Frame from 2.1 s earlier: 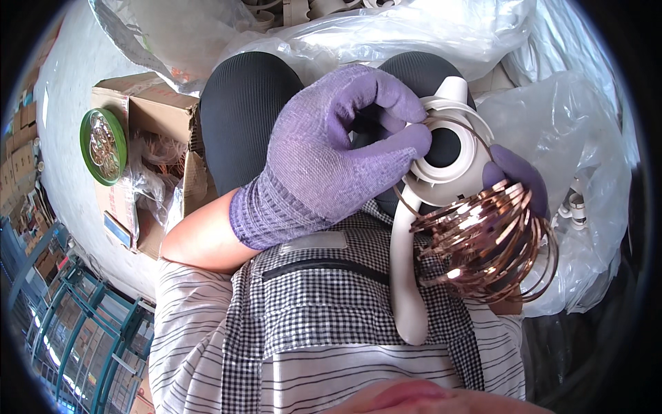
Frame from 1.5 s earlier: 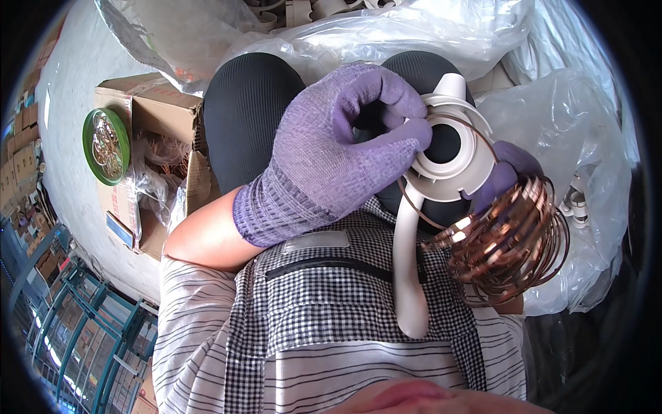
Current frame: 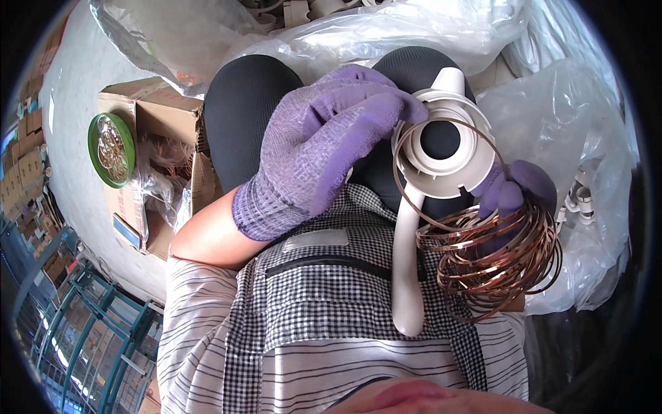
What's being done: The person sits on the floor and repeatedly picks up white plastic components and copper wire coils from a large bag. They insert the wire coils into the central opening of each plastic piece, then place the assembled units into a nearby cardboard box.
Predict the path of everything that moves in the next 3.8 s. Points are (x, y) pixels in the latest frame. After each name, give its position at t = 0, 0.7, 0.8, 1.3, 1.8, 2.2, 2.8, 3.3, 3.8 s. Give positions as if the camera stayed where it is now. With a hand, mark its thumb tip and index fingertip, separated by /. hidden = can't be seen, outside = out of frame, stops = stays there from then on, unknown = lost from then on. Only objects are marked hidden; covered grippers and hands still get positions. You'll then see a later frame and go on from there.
single copper ring: (450, 174) (455, 176) (455, 177) (495, 178) (442, 155) (442, 145) (446, 148) (447, 149) (443, 157)
bunch of copper rings: (496, 257) (496, 267) (495, 266) (511, 268) (511, 292) (520, 258) (487, 227) (490, 227) (476, 233)
left hand: (377, 104)/(407, 119) (382, 107)/(406, 115) (384, 108)/(408, 117) (403, 169)/(418, 120) (427, 126)/(451, 76) (436, 115)/(464, 86) (435, 113)/(439, 91) (444, 111)/(450, 92) (427, 189)/(471, 105)
right hand: (506, 209)/(501, 178) (499, 219)/(499, 178) (508, 214)/(498, 198) (550, 216)/(529, 184) (547, 282)/(555, 264) (530, 235)/(524, 217) (502, 164)/(498, 143) (490, 154)/(496, 128) (476, 179)/(476, 134)

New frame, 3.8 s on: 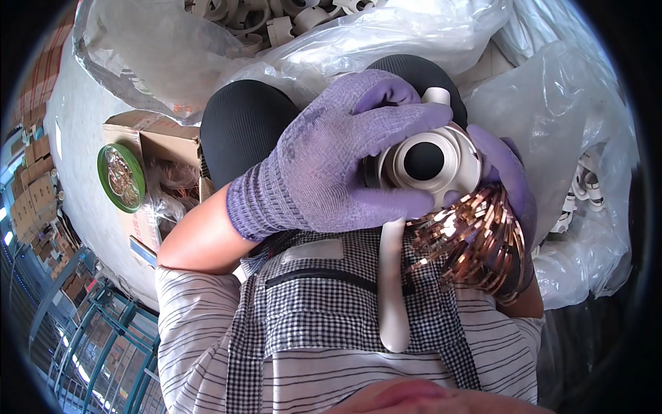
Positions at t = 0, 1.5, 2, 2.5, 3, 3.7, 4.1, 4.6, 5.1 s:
white plastic jug top with handle: (423, 174) (416, 171) (410, 164) (403, 162) (400, 212) (400, 252) (427, 216) (604, 229) hidden
single copper ring: (428, 169) (420, 166) (414, 158) (404, 154) (407, 193) (426, 258) (452, 252) hidden hidden
bunch of copper rings: (471, 240) (476, 218) (468, 209) (467, 206) (526, 304) (480, 309) (483, 290) (552, 277) (505, 210)
left hand: (411, 205)/(447, 115) (409, 211)/(438, 114) (407, 201)/(424, 102) (401, 196)/(411, 94) (378, 286)/(402, 94) (344, 340)/(425, 149) (410, 303)/(441, 186) (348, 128)/(342, 71) outside
right hand: (467, 185)/(465, 138) (468, 178)/(451, 124) (459, 165)/(443, 115) (452, 163)/(435, 114) (545, 273)/(534, 264) (474, 277)/(498, 217) (429, 256)/(479, 188) (579, 236)/(581, 203) (520, 166)/(494, 144)

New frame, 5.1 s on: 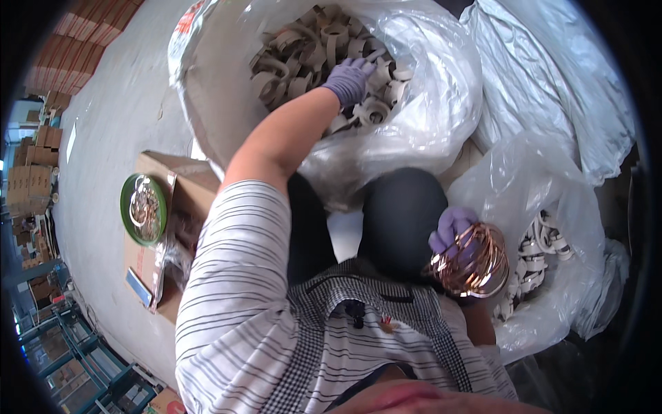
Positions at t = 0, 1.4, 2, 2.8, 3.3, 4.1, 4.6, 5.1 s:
bunch of copper rings: (471, 261) (468, 275) (501, 284) (500, 292) (464, 280) (517, 282) (507, 289) (506, 267)
single copper ring: hidden (433, 246) (431, 222) (434, 229) (434, 228) (473, 215) (355, 168) (139, 211)
left hand: (362, 90)/(372, 65) (394, 242)/(431, 208) (401, 216)/(403, 217) (399, 220)/(407, 220) (408, 217)/(414, 219) (437, 217)/(438, 187) (305, 163)/(302, 138) (129, 213)/(130, 212)
right hand: (479, 230)/(459, 218) (471, 236)/(440, 219) (541, 249)/(533, 246) (521, 275)/(512, 275) (455, 261)/(462, 241) (508, 216)/(494, 222) (511, 247)/(504, 251) (511, 242)/(486, 230)

